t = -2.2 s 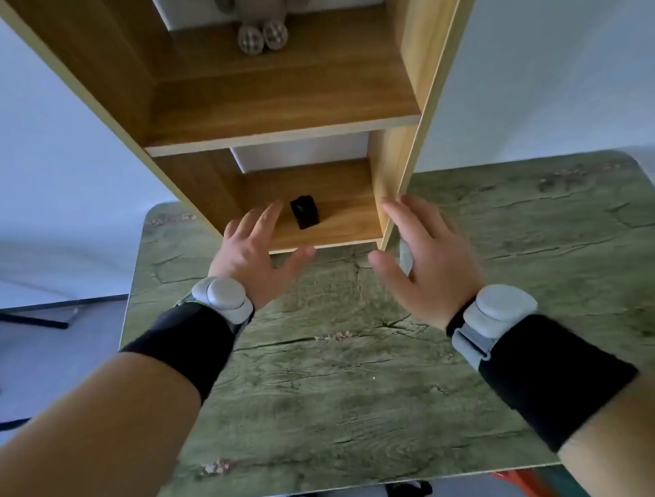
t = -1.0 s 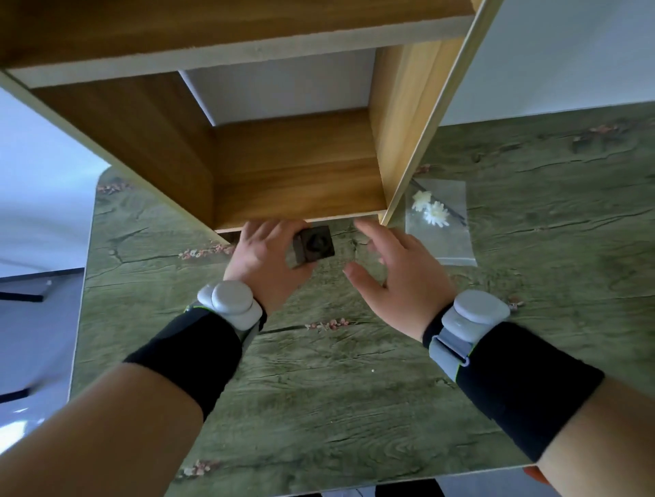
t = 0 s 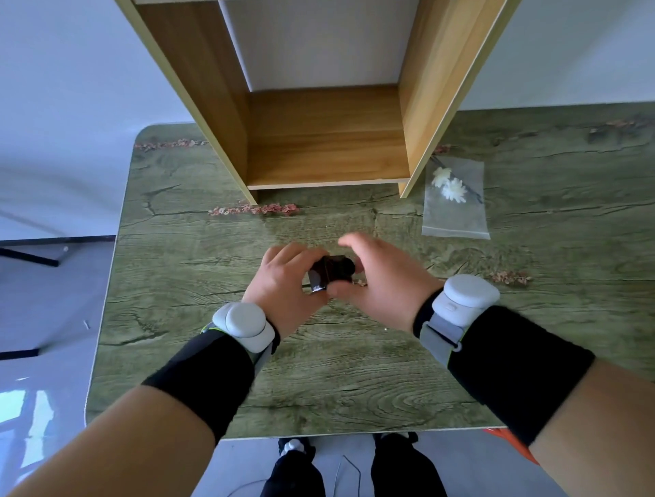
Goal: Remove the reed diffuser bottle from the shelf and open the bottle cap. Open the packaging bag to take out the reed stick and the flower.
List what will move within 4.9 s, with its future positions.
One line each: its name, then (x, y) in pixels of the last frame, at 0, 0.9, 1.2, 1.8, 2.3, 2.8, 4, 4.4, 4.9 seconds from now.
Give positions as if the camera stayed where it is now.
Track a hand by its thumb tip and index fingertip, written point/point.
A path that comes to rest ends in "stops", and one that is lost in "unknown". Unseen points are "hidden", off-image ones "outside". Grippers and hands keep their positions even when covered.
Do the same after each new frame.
small dark square diffuser bottle: (326, 273) (328, 274) (329, 275) (324, 280) (324, 284) (331, 281) (330, 257) stops
black round bottle cap: (345, 267) (374, 269) (375, 269) hidden hidden hidden (377, 270) (377, 270) hidden
small white bottle stopper: hidden (339, 270) (342, 271) hidden hidden hidden (389, 291) (395, 297) (395, 297)
left hand: (329, 291)/(324, 256) (331, 290)/(322, 256) (331, 291)/(324, 259) (326, 299)/(323, 265) (324, 301)/(325, 268) (330, 298)/(332, 265) (335, 284)/(315, 241) (339, 271)/(317, 247) (429, 234)/(422, 217)
right hand: (334, 278)/(336, 247) (377, 275)/(381, 270) (362, 269)/(363, 253) (337, 279)/(346, 270) (337, 281)/(345, 273) (340, 280)/(351, 268) (396, 282)/(397, 282) (410, 282)/(411, 282) (488, 236)/(484, 239)

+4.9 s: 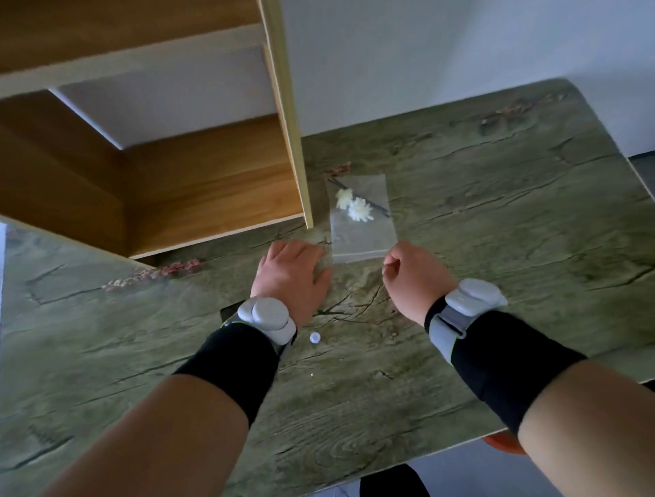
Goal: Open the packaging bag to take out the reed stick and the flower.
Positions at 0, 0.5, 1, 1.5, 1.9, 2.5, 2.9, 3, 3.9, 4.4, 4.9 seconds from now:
clear plastic zip bag: (360, 217) (361, 217) (359, 227) (375, 236) (390, 257) (419, 224) (399, 239) (394, 245) (369, 254) (370, 228) (372, 237)
white artificial flower: (359, 210) (360, 212) (358, 227) (374, 247) (391, 267) (432, 229) (409, 237) (402, 242) (378, 269) (378, 263) (378, 257)
cream artificial flower: (345, 199) (343, 202) (338, 225) (367, 229) (394, 233) (445, 241) (439, 251) (432, 252) (397, 246) stops
left hand: (328, 271)/(321, 252) (354, 259)/(352, 255) (363, 264)/(361, 268) (402, 262)/(396, 253) (356, 248)/(362, 257) (382, 221)/(386, 228) (344, 259)/(349, 258) (344, 264)/(347, 264) (345, 218)/(347, 218) (347, 208)/(348, 210) (347, 202)/(352, 207)
right hand: (389, 259)/(388, 262) (408, 250)/(405, 256) (402, 254)/(410, 252) (407, 240)/(400, 260) (435, 239)/(443, 263) (493, 213)/(478, 228) (479, 218)/(469, 227) (471, 214)/(460, 222) (412, 222)/(416, 233) (410, 214)/(412, 216) (411, 214)/(419, 230)

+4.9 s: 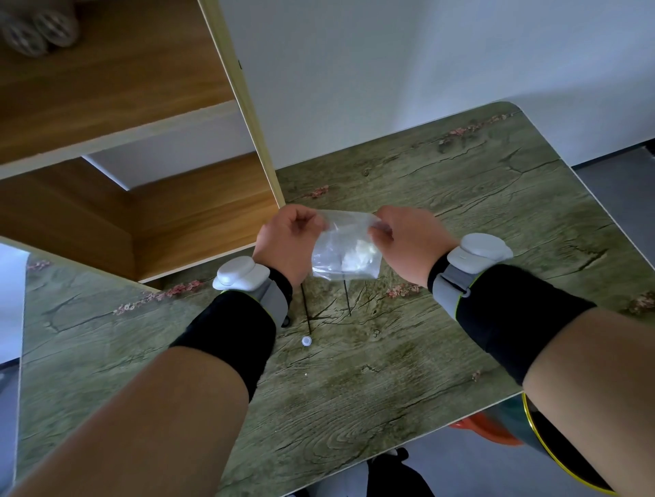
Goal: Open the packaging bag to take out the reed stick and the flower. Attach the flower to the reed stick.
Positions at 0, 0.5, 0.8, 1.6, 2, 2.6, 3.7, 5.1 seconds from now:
clear plastic zip bag: (346, 245) (347, 254) (347, 253) (358, 213) (361, 214) (357, 227) (351, 233) (404, 237)
white artificial flower: (353, 261) (350, 272) (350, 268) (350, 244) (347, 247) (346, 257) (336, 281) (324, 294)
cream artificial flower: (364, 251) (359, 255) (357, 246) (351, 224) (350, 225) (347, 233) (327, 258) (343, 284)
thin black reed stick: (346, 292) (335, 310) stops
left hand: (320, 217)/(324, 221) (313, 210)/(319, 217) (314, 209)/(320, 215) (318, 274)/(329, 267) (339, 254)/(341, 246) (340, 250)/(347, 256) (328, 268)/(329, 272) (326, 299)/(321, 286)
right hand: (372, 223)/(381, 235) (368, 236)/(383, 248) (371, 244)/(374, 256) (387, 224)/(370, 232) (384, 235)/(370, 229) (377, 244)/(361, 242) (378, 243)/(359, 231) (372, 282)/(375, 293)

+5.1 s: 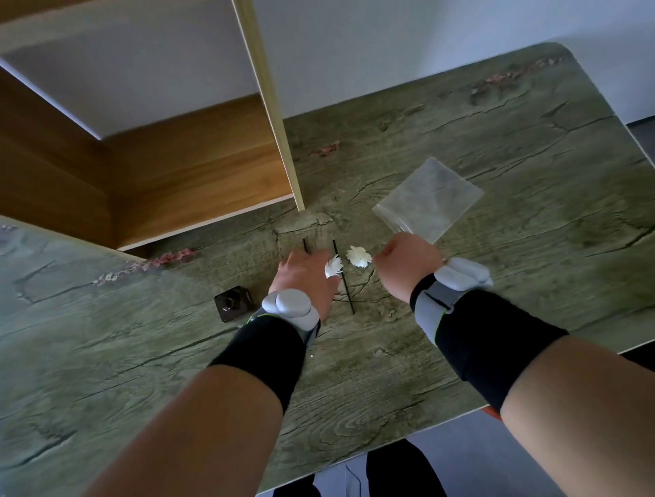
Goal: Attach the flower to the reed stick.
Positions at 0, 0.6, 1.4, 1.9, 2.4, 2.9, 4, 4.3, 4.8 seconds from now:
white artificial flower: (334, 267) (271, 243) (250, 246) (260, 254) (265, 262) (271, 274) (276, 330) stops
thin black reed stick: (306, 247) (309, 276) (297, 262) (288, 277) (285, 283) (282, 292) (302, 373) stops
thin black reed stick: (344, 280) (344, 280) (344, 280) (344, 280) (344, 280) (344, 280) (336, 266) (384, 231) (394, 230)
left hand: (336, 274)/(330, 258) (263, 244)/(262, 241) (237, 250)/(237, 255) (247, 260)/(247, 268) (252, 266)/(250, 261) (257, 278)/(256, 271) (300, 242)/(303, 249) (344, 246)/(337, 241) (362, 253)/(355, 243)
right hand: (390, 255)/(395, 268) (306, 254)/(316, 259) (294, 265)/(285, 256) (282, 276)/(278, 288) (280, 281)/(283, 300) (279, 293)/(285, 297) (349, 283)/(359, 292) (382, 251)/(386, 232) (394, 241)/(396, 250)

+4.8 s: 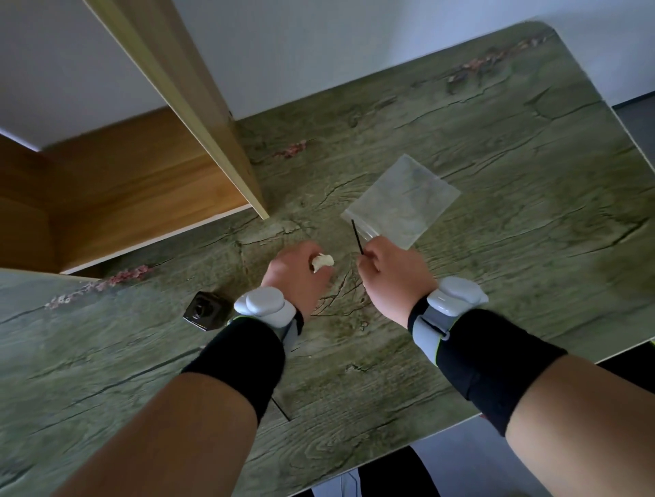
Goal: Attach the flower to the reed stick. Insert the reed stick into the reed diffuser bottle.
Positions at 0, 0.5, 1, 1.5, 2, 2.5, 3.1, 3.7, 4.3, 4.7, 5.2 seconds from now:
small dark square diffuser bottle: (206, 310) (206, 310) (206, 310) (206, 310) (206, 310) (206, 310) (193, 310) stops
black round bottle cap: (250, 317) (250, 317) (250, 317) (250, 317) (250, 317) (248, 314) (203, 295) (188, 306) (193, 307) stops
cream artificial flower: (322, 262) (247, 259) (210, 284) (228, 311) (276, 295) hidden hidden hidden hidden hidden hidden
thin black reed stick: (359, 243) (287, 263) (249, 288) (253, 311) (292, 301) hidden hidden hidden hidden hidden hidden
left hand: (331, 265)/(324, 254) (253, 262)/(254, 243) (219, 287)/(223, 265) (234, 311)/(244, 293) (209, 317)/(197, 284) (196, 333)/(171, 304) (192, 326)/(177, 288) (191, 329)/(182, 296) (195, 329)/(183, 295) (196, 329)/(184, 295) (189, 344)/(180, 338)
right hand: (363, 252)/(366, 261) (299, 265)/(296, 273) (260, 286)/(260, 300) (260, 301)/(263, 314) (294, 296)/(299, 304) (241, 312)/(251, 290) (207, 305)/(196, 290) (176, 323)/(178, 288) (188, 312)/(185, 294) (184, 312)/(188, 294) (224, 295)/(236, 276)

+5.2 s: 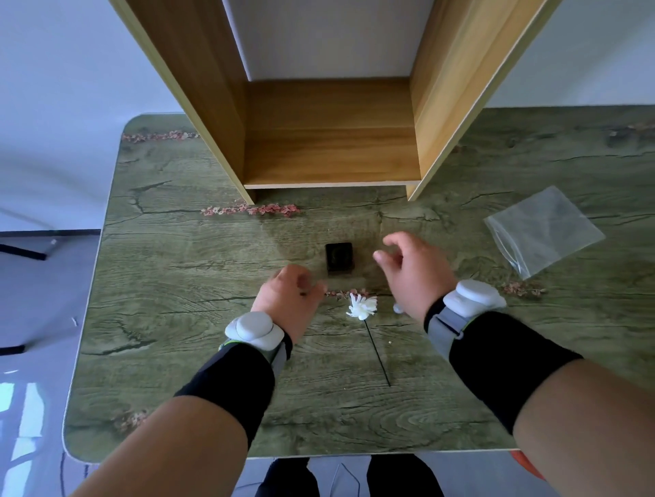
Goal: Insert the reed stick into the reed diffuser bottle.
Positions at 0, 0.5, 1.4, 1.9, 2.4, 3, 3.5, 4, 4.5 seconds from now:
small dark square diffuser bottle: (340, 258) (340, 258) (340, 258) (340, 258) (340, 258) (338, 256) (335, 195) (330, 149) (324, 126)
black round bottle cap: (340, 253) (340, 253) (340, 253) (340, 253) (340, 253) (339, 252) (336, 193) (332, 143) (324, 116)
white artificial flower: (361, 306) (358, 307) (307, 196) (323, 213) (320, 226) (321, 238) (312, 176) (308, 122) (300, 89)
cream artificial flower: hidden (404, 282) (381, 190) (355, 201) (348, 230) (352, 233) (361, 162) (355, 111) (343, 79)
thin black reed stick: (378, 353) (375, 353) (326, 228) (333, 237) hidden hidden hidden (321, 132) (315, 100)
thin black reed stick: hidden (424, 300) (364, 226) (347, 226) hidden hidden hidden (341, 128) (330, 100)
left hand: (324, 282)/(311, 275) (369, 326)/(361, 344) (320, 210)/(313, 229) (329, 227)/(325, 237) (329, 240)/(320, 249) (327, 266)/(319, 258) (320, 206)/(312, 206) (319, 163)/(315, 145) (314, 135)/(310, 123)
right hand: (377, 248)/(385, 237) (422, 301)/(436, 300) (365, 219)/(374, 227) (348, 227)/(357, 235) (347, 242)/(353, 249) (351, 263)/(354, 250) (347, 206)/(349, 181) (346, 159)/(343, 146) (339, 129)/(339, 122)

